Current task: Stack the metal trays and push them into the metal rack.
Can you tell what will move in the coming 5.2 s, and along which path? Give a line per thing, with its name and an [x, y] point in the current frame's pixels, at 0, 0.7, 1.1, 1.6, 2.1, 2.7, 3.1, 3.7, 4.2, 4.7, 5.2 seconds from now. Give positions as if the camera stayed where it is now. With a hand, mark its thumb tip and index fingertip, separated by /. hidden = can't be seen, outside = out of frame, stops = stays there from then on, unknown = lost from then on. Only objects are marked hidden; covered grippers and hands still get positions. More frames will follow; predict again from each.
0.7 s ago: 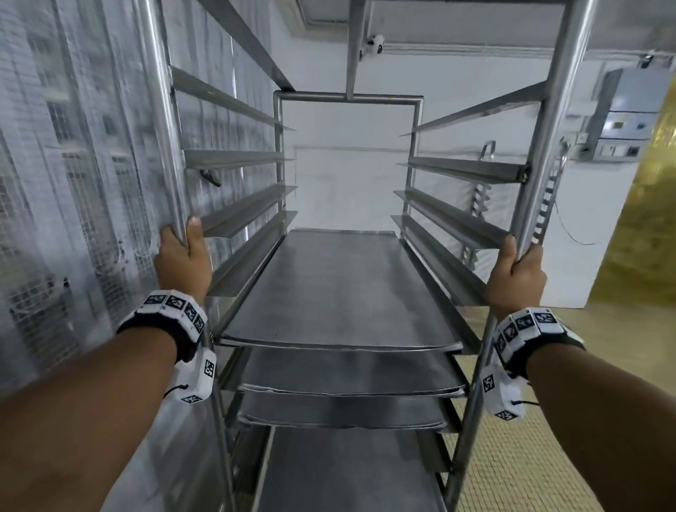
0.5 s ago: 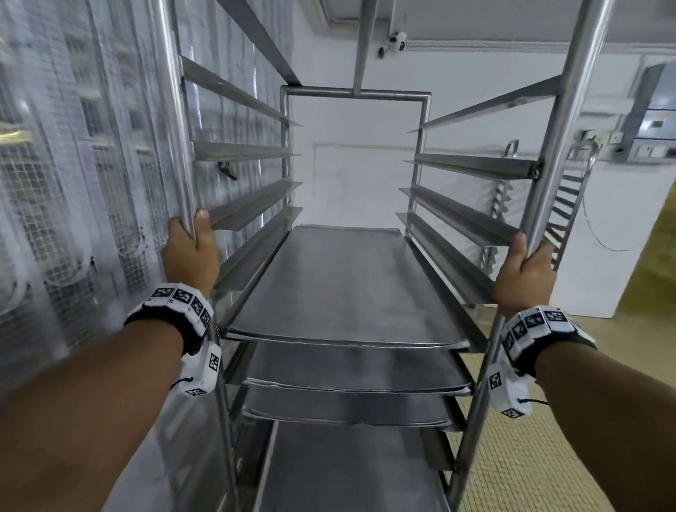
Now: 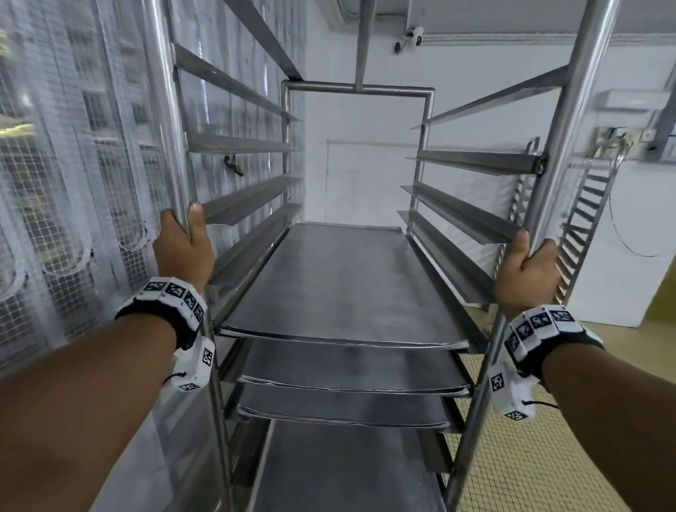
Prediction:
tall metal rack with trays: [346, 280] [331, 246] [318, 233] [314, 231] [321, 226] [331, 216] [337, 210] [349, 202] [352, 200] [353, 197] [355, 195]
left hand: [190, 203]/[186, 223] [218, 188]/[213, 204] [217, 182]/[213, 196] [218, 180]/[214, 191] [231, 178]/[226, 190] [254, 175]/[249, 186] [268, 172]/[259, 178] [286, 172]/[280, 179] [294, 171]/[290, 179] [300, 170]/[297, 177] [306, 169]/[301, 177]
right hand: [530, 233]/[537, 248] [466, 211]/[474, 225] [438, 202]/[446, 219] [432, 203]/[440, 216] [426, 194]/[435, 211] [417, 190]/[424, 203] [416, 187]/[421, 198] [417, 184]/[425, 189] [417, 182]/[422, 189] [416, 180]/[420, 188] [413, 178]/[417, 186]

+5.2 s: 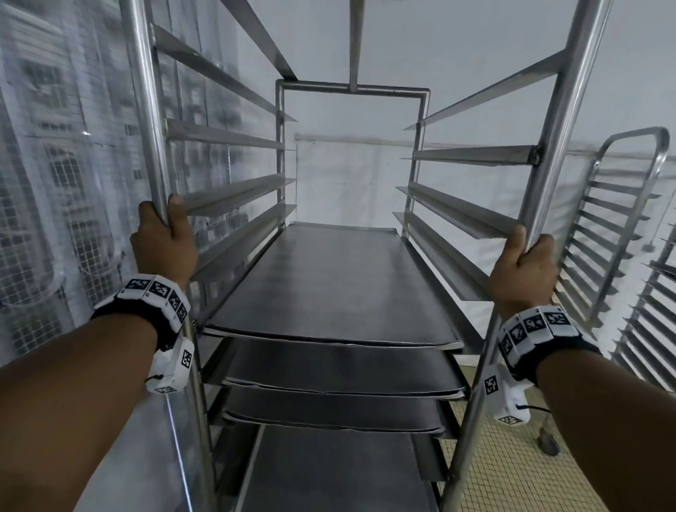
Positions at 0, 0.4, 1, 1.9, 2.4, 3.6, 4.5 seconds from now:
tall metal rack with trays: [338, 280] [336, 260] [338, 235] [351, 223] [360, 217] [371, 204] [367, 202]
left hand: [170, 196]/[167, 217] [200, 187]/[197, 207] [231, 182]/[227, 195] [265, 177]/[260, 188] [283, 175]/[276, 185] [306, 172]/[301, 183] [308, 171]/[303, 182]
right hand: [531, 228]/[531, 249] [500, 216]/[501, 233] [472, 204]/[476, 221] [457, 196]/[462, 210] [454, 192]/[458, 205] [447, 186]/[450, 196] [441, 186]/[447, 196]

